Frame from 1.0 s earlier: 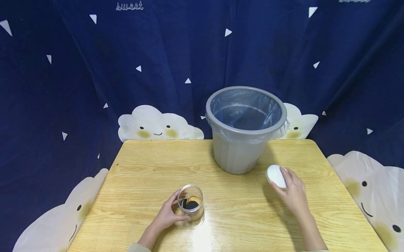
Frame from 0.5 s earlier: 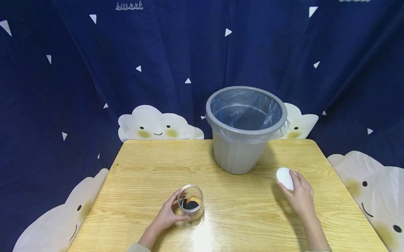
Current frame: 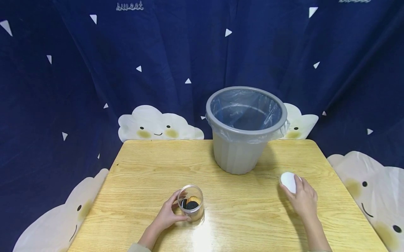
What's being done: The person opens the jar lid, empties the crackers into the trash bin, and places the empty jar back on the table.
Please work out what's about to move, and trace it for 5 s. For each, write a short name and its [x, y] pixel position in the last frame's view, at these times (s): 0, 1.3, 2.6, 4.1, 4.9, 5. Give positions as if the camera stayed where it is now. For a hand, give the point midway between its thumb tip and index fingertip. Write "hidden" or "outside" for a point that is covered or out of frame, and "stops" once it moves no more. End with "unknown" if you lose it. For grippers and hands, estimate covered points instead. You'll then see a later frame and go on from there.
white round jar lid: [289, 183] [290, 191] [290, 195] stops
right hand: [290, 181] [291, 188] [290, 192] [295, 175] [307, 147] [307, 143]

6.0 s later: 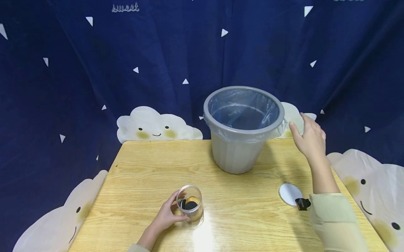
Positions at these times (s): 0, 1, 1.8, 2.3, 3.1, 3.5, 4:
right hand: [299, 117] [285, 102] [279, 99] [276, 101] stops

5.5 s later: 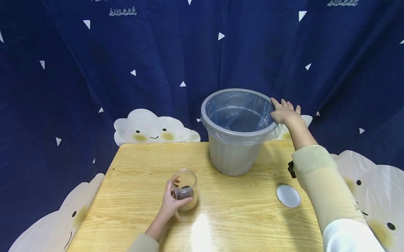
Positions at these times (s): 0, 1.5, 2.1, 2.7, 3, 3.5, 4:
clear plastic jar: [184, 189] [182, 147] [183, 135] [184, 122] [185, 117] [187, 109] [192, 103]
bunch of dark and golden crackers: [185, 194] [183, 153] [183, 140] [184, 128] [184, 124] [186, 116] [190, 109]
left hand: [187, 186] [184, 148] [185, 134] [186, 121] [187, 117] [189, 110] [194, 104]

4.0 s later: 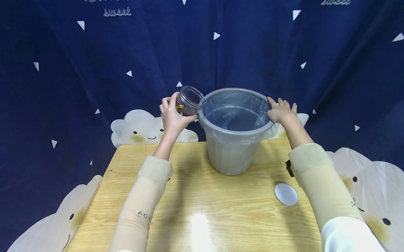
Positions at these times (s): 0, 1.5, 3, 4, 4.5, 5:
clear plastic jar: [188, 103] [198, 97] [205, 98] [210, 97] [213, 98] [215, 101]
bunch of dark and golden crackers: [186, 109] [197, 103] [206, 103] [214, 103] [217, 104] [218, 106]
left hand: [190, 104] [203, 98] [210, 97] [216, 96] [218, 98] [219, 99]

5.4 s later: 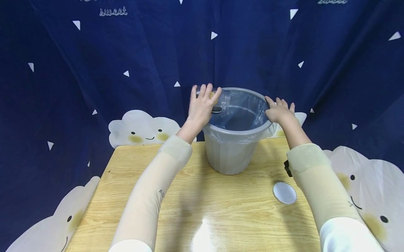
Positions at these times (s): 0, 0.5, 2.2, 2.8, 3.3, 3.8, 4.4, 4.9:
bunch of dark and golden crackers: [217, 107] [219, 109] [219, 113] [223, 119] hidden hidden hidden hidden

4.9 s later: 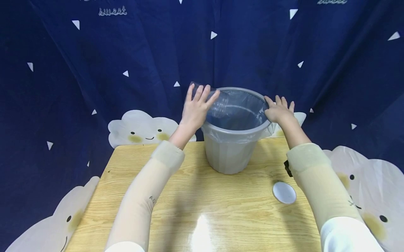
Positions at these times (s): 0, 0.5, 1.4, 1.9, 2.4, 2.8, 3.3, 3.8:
clear plastic jar: [208, 100] [202, 100] [195, 113] [194, 123] [194, 133] [196, 142] [196, 154] [195, 163]
left hand: [212, 97] [208, 98] [202, 112] [197, 124] [196, 134] [196, 144] [197, 156] [197, 163]

